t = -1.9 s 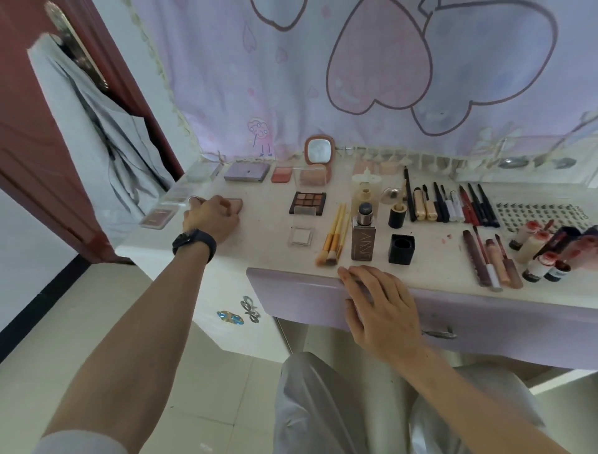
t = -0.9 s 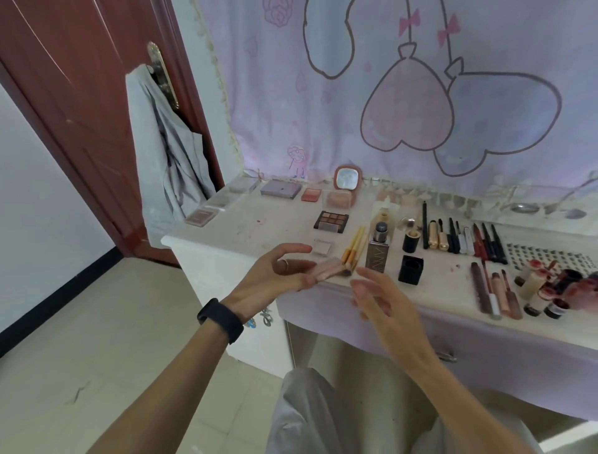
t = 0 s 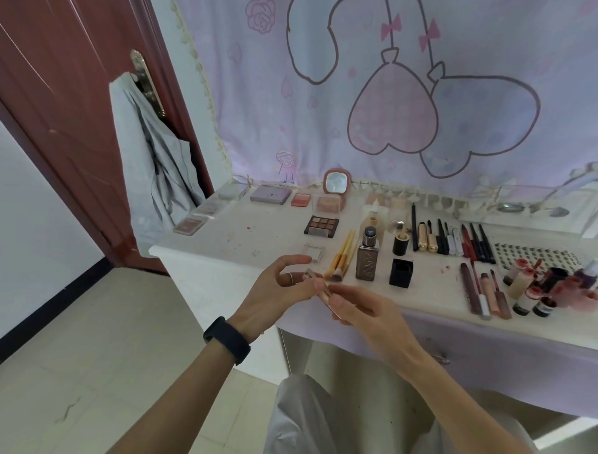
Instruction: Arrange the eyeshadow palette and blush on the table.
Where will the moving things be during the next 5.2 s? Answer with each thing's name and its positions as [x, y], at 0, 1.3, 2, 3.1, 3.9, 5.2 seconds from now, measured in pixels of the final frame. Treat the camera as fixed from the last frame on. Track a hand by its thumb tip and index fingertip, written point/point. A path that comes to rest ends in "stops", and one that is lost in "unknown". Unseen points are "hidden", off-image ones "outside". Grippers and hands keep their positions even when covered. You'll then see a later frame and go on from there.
pink four-pan contour palette: [320, 286] [302, 294] [284, 273] [285, 220] stops
left hand: [322, 282]/[315, 258] [280, 286]/[289, 269] [288, 303]/[279, 251] [294, 230]/[273, 217] [298, 224]/[279, 217] [267, 204]/[270, 191]
right hand: [334, 294]/[324, 283] [343, 268]/[325, 285] [330, 283]/[319, 285] [361, 320]/[362, 293] [363, 322]/[362, 294] [254, 270]/[253, 253]

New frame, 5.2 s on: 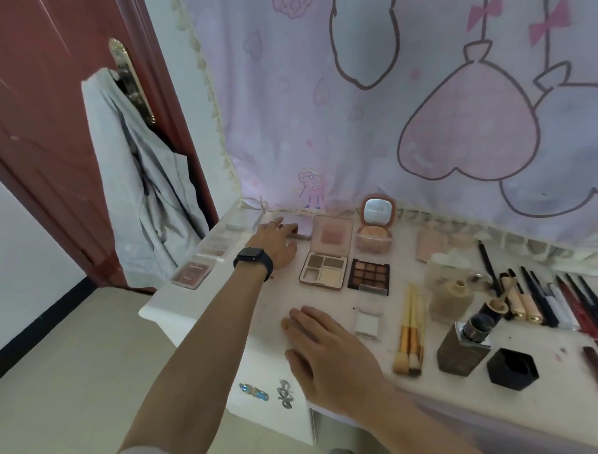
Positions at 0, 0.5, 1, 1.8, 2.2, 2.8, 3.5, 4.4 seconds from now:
lilac mirrored powder compact: [295, 226] [291, 236] [289, 240] [277, 254] [380, 360] [449, 428] outside outside
left hand: [292, 242]/[295, 222] [300, 250]/[285, 239] [299, 252]/[276, 238] [273, 263]/[284, 253] [386, 418]/[372, 327] outside/[422, 349] [458, 446]/[411, 373] [407, 449]/[379, 390]
right hand: [292, 353]/[287, 323] [291, 352]/[287, 323] [292, 353]/[287, 322] [308, 326]/[295, 314] [404, 359]/[389, 339] outside/[435, 416] outside/[431, 452] outside/[394, 397]

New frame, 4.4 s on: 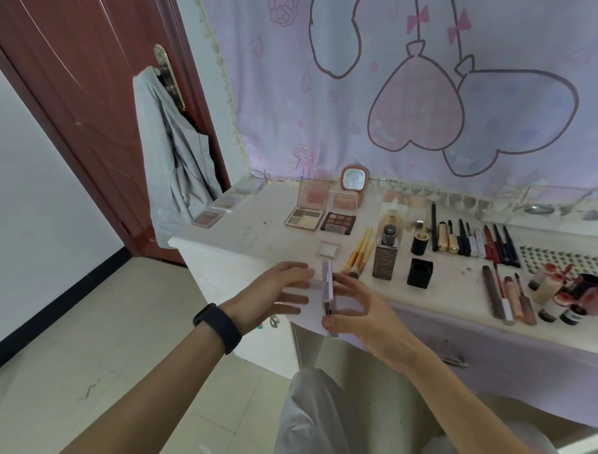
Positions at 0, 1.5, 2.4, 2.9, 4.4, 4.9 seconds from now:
lilac mirrored powder compact: [328, 292] [309, 268] [283, 284] [295, 283] [293, 243] [292, 245]
left hand: [316, 279]/[316, 268] [315, 277]/[320, 258] [267, 285]/[276, 264] [294, 320]/[288, 260] [308, 254]/[268, 226] [303, 261]/[268, 240]
right hand: [319, 324]/[327, 276] [317, 278]/[307, 267] [319, 257]/[305, 274] [309, 259]/[296, 269] [371, 319]/[372, 289] [369, 319]/[373, 289]

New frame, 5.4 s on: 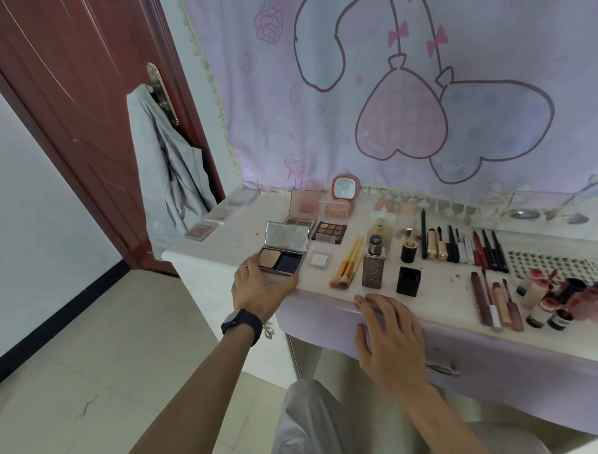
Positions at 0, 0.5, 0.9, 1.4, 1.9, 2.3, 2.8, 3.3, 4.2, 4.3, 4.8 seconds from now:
small clear palette with reddish shades: [200, 231] [200, 231] [200, 231] [200, 231] [195, 233] [184, 222] [285, 261] [323, 278] [320, 282] [317, 284] [313, 282]
left hand: [294, 274]/[257, 254] [292, 277]/[251, 249] [225, 282]/[212, 259] [190, 245]/[180, 229] [201, 233]/[194, 235] [184, 227]/[182, 225] [277, 263]/[275, 244] [311, 262]/[312, 255] [307, 282]/[306, 270] [311, 287]/[311, 273] [315, 282]/[316, 268]
right hand: [362, 328]/[364, 297] [362, 331]/[363, 301] [276, 297]/[273, 287] [209, 263]/[206, 241] [212, 286]/[210, 264] [204, 250]/[202, 239] [298, 264]/[289, 270] [330, 278]/[323, 284] [313, 300]/[317, 272] [311, 300]/[312, 272] [313, 295]/[308, 271]

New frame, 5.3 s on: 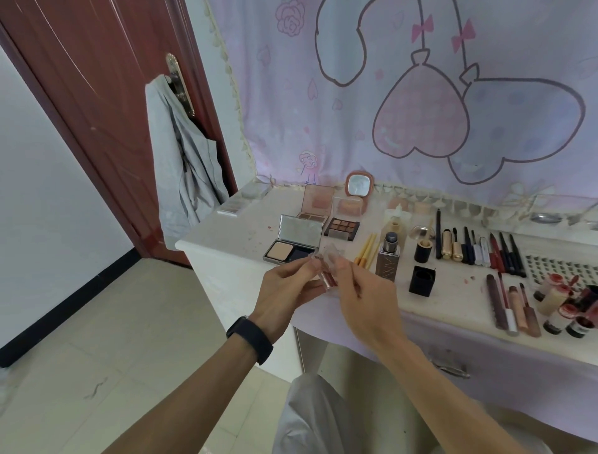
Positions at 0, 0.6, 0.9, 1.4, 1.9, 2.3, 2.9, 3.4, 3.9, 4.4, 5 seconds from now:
small clear palette with reddish shades: [326, 271] [307, 277] [293, 271] [270, 214] [266, 173] [285, 194] [291, 191] [292, 189] [292, 189] [291, 189] [289, 193]
left hand: [319, 259]/[330, 262] [292, 269]/[303, 264] [303, 292]/[301, 251] [284, 231]/[283, 194] [281, 176]/[265, 166] [297, 194]/[279, 196] [302, 194]/[287, 199] [301, 190]/[285, 188] [301, 190]/[287, 190] [298, 189]/[281, 186] [248, 207]/[236, 197]
right hand: [343, 256]/[326, 257] [341, 256]/[326, 264] [324, 248]/[312, 255] [288, 191]/[281, 197] [358, 160]/[362, 159] [369, 211]/[378, 199] [369, 221]/[378, 211] [369, 220]/[378, 211] [369, 219]/[376, 209] [370, 220]/[377, 209] [309, 154]/[308, 156]

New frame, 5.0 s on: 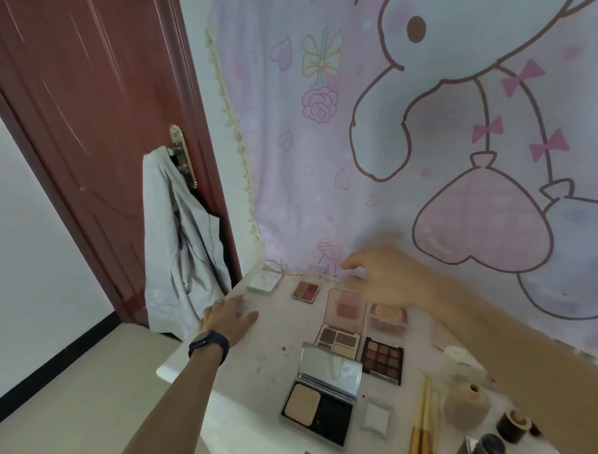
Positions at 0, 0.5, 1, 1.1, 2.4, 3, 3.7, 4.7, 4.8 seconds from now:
frosted white nine-pan eyeshadow palette: [234, 307] [201, 352] [215, 393] [226, 396] outside outside [308, 450] [289, 320] [275, 301]
left hand: [255, 312]/[239, 295] [208, 360]/[199, 343] [218, 425]/[214, 377] [233, 431]/[223, 367] outside/[330, 425] outside/[323, 416] [281, 447]/[296, 410] [314, 343]/[289, 288] [298, 317]/[271, 276]
right hand: [346, 275]/[341, 270] [244, 410]/[238, 397] [226, 386]/[231, 383] [250, 398]/[244, 393] outside outside/[316, 427] [360, 414]/[338, 421] [363, 299]/[355, 314] [394, 293]/[396, 295]

